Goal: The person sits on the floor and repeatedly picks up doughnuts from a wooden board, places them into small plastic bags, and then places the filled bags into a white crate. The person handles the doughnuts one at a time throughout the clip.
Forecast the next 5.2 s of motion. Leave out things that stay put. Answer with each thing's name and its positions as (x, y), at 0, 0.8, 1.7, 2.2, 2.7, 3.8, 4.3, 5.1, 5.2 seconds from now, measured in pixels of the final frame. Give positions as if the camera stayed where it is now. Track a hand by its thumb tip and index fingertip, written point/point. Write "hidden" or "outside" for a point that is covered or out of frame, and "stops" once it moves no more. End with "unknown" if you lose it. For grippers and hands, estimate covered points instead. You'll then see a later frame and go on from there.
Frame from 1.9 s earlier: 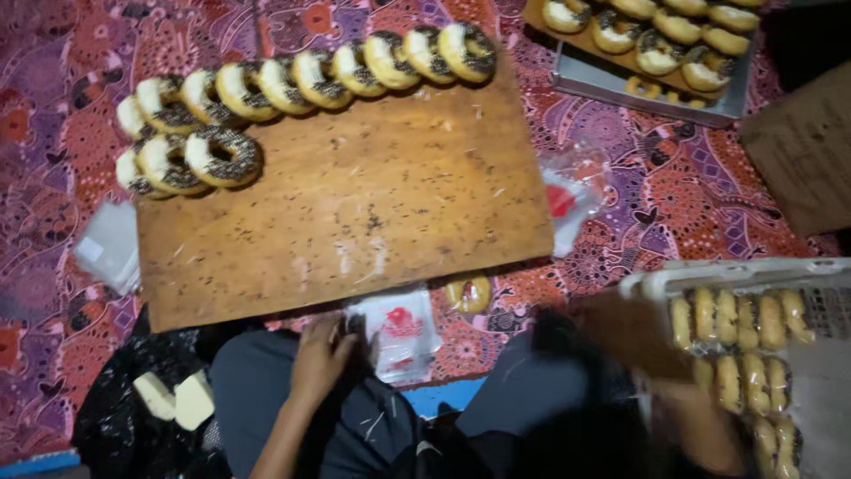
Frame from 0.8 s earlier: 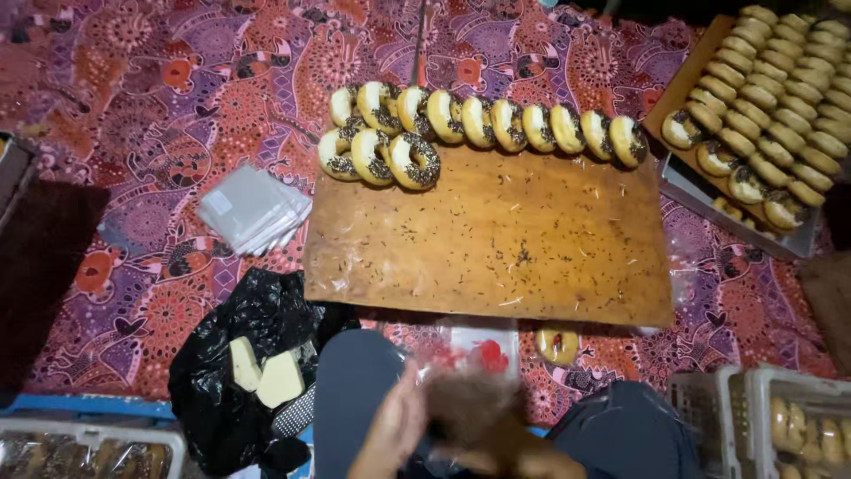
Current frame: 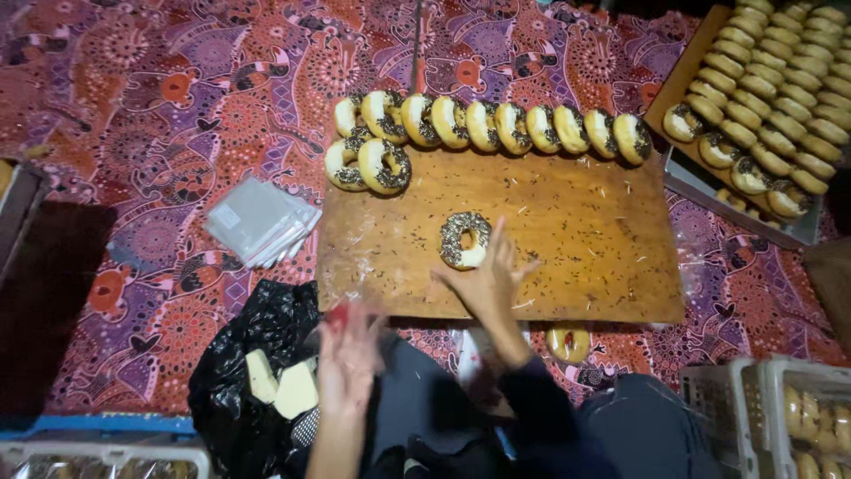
doughnut with chocolate sprinkles and white topping: (465, 241) (541, 383) outside (484, 388) (590, 354) (581, 353) stops
doughnut with chocolate sprinkles and white topping: (384, 166) (384, 166) (384, 166) (384, 166) (384, 166) (407, 168) (449, 241) (489, 364) (551, 418)
small clear plastic bag with red logo: (350, 317) (521, 367) outside (482, 386) (589, 354) (581, 353) stops
small clear plastic bag with red logo: (479, 350) (479, 350) (479, 350) (479, 350) (505, 365) (325, 334) (352, 335) (470, 340) (535, 396)
left hand: (319, 331)/(341, 318) (516, 356)/(522, 345) outside (450, 412)/(449, 412) (519, 399)/(500, 356) (289, 338)/(310, 323) (314, 349)/(338, 330) (477, 346)/(472, 333) (512, 372)/(502, 354)
right hand: (442, 271)/(510, 216) (548, 421)/(638, 355) outside/(610, 436) (520, 388)/(509, 388) (588, 352)/(586, 342) (389, 184)/(453, 141) (442, 270)/(499, 211) (537, 401)/(587, 352) (572, 378)/(560, 365)

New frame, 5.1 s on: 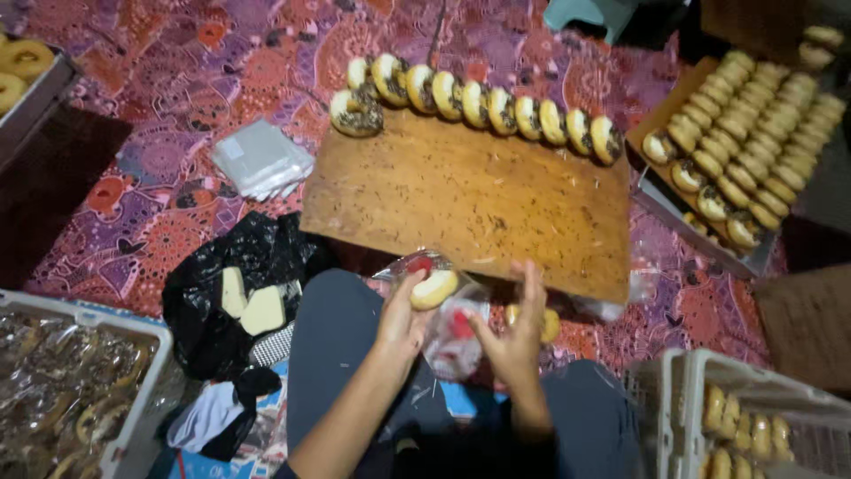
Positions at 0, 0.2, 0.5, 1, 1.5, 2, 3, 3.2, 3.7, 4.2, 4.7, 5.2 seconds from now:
doughnut with chocolate sprinkles and white topping: (513, 317) (513, 317) (513, 317) (513, 317) (513, 317) (543, 312) (735, 439) (785, 472) stops
doughnut with chocolate sprinkles and white topping: (431, 285) (479, 325) (532, 409) (489, 410) (395, 343) (572, 342) (755, 451) (801, 478) stops
doughnut with chocolate sprinkles and white topping: (355, 113) (355, 113) (355, 113) (355, 113) (355, 113) (355, 113) (355, 113) (355, 113) (355, 113) (342, 103) (379, 167) (411, 284)
small clear plastic bag with red logo: (513, 317) (513, 317) (513, 317) (513, 317) (513, 317) (543, 312) (735, 439) (785, 472) stops
small clear plastic bag with red logo: (420, 277) (474, 325) (527, 408) (487, 415) (394, 343) (571, 342) (755, 451) (801, 478) stops
small clear plastic bag with red logo: (455, 335) (455, 335) (455, 335) (455, 335) (455, 335) (455, 335) (455, 335) (464, 326) (453, 321) (259, 236) (314, 238) (376, 264)
left hand: (422, 271)/(422, 266) (450, 292)/(444, 281) (501, 366)/(506, 369) (471, 350)/(495, 344) (378, 365)/(375, 356) (536, 354)/(533, 347) (443, 320)/(434, 304) (458, 331)/(444, 280) (444, 328)/(433, 293) (217, 242)/(243, 230) (281, 249)/(313, 233) (374, 264)/(378, 250)
right hand: (464, 306)/(509, 261) (498, 295)/(490, 287) (529, 361)/(530, 341) (490, 390)/(476, 379) (426, 344)/(425, 341) (570, 350)/(583, 332) unknown

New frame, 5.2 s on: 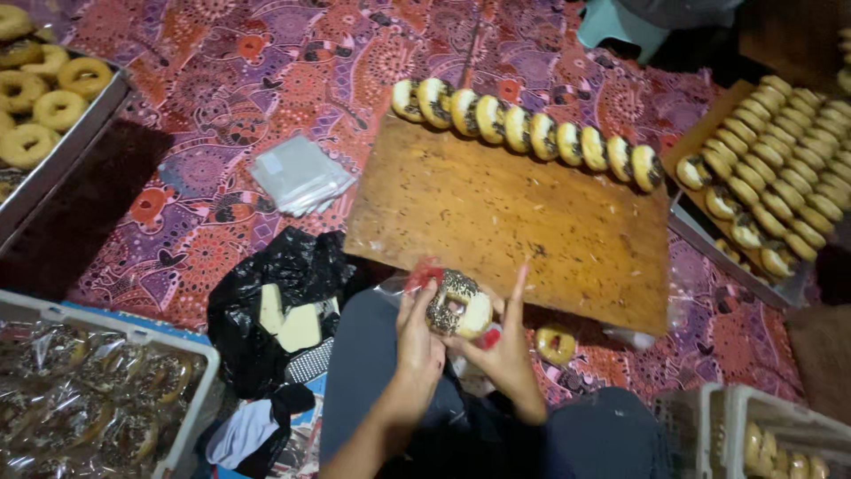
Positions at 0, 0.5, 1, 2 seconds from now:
doughnut with chocolate sprinkles and white topping: (457, 306) (538, 357) (539, 460) (468, 402)
small clear plastic bag with red logo: (423, 283) (548, 361) (577, 470) (476, 411)
left hand: (423, 284)/(425, 269) (538, 356)/(514, 310) (549, 434)/(556, 431) (446, 366)/(455, 363)
right hand: (449, 335)/(526, 266) (569, 352)/(564, 340) (640, 416)/(645, 393) (496, 361)/(475, 353)

